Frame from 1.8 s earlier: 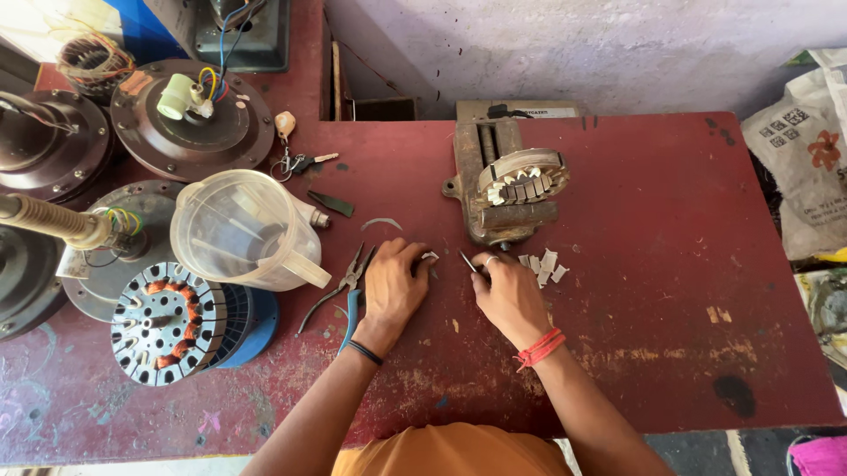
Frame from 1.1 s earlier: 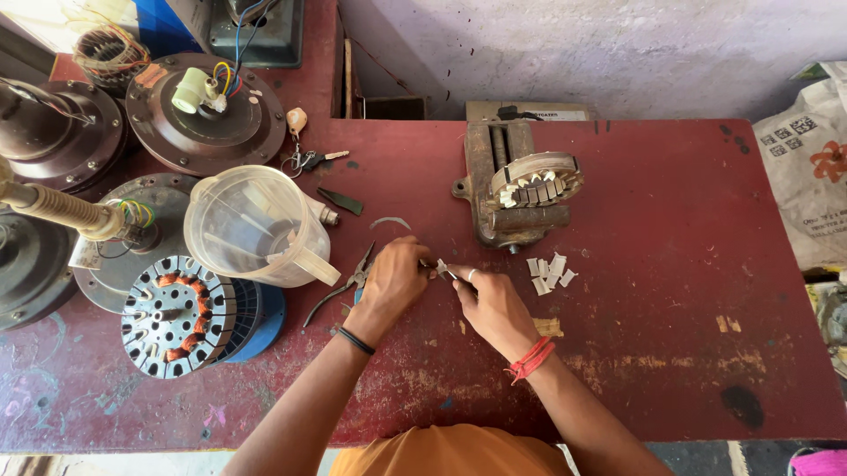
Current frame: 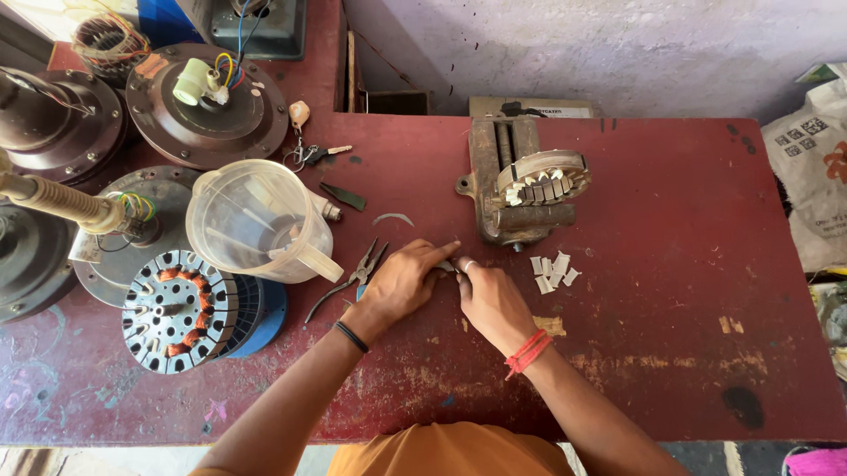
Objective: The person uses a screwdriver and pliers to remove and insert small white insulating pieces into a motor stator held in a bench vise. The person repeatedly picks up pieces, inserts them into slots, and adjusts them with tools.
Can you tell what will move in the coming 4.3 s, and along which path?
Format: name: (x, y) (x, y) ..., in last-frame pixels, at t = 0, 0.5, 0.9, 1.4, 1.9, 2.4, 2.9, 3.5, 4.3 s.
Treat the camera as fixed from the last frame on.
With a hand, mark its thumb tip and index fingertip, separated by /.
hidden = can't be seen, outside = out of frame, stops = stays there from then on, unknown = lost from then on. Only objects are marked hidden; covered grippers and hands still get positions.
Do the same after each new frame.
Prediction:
left hand: (437, 274)/(456, 244) (440, 277)/(440, 263) (428, 269)/(435, 257) (427, 268)/(436, 259) (425, 264)/(437, 258) (429, 263)/(426, 263) (425, 267)/(436, 261) stops

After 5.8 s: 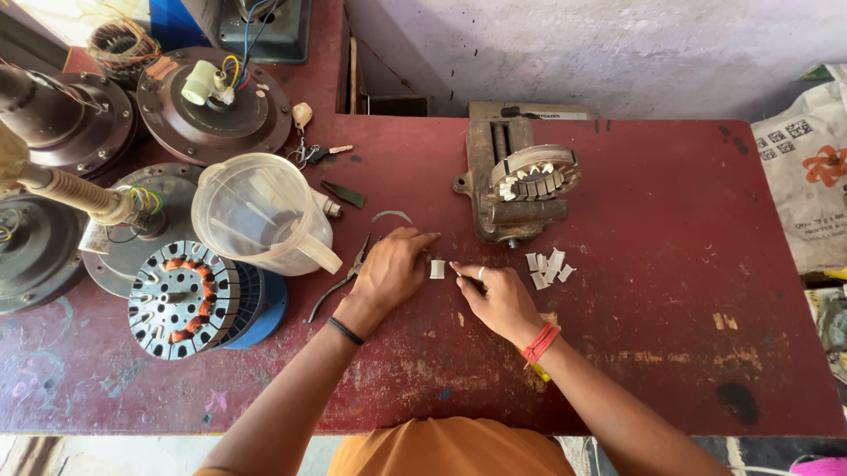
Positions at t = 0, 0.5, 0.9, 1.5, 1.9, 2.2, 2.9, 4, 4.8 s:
yellow-handled screwdriver: (467, 279) (458, 285) (455, 282) (451, 281) (451, 283) (448, 283) (458, 290) (461, 269) (463, 272)
left hand: (424, 258)/(434, 238) (425, 267)/(447, 252) stops
right hand: (460, 282)/(456, 265) (455, 289)/(448, 278) (448, 283)/(441, 273) (449, 285)/(442, 275) (451, 285)/(441, 273) (453, 285)/(441, 272) (455, 292)/(448, 282) (461, 273)/(457, 259) (459, 274)/(455, 263)

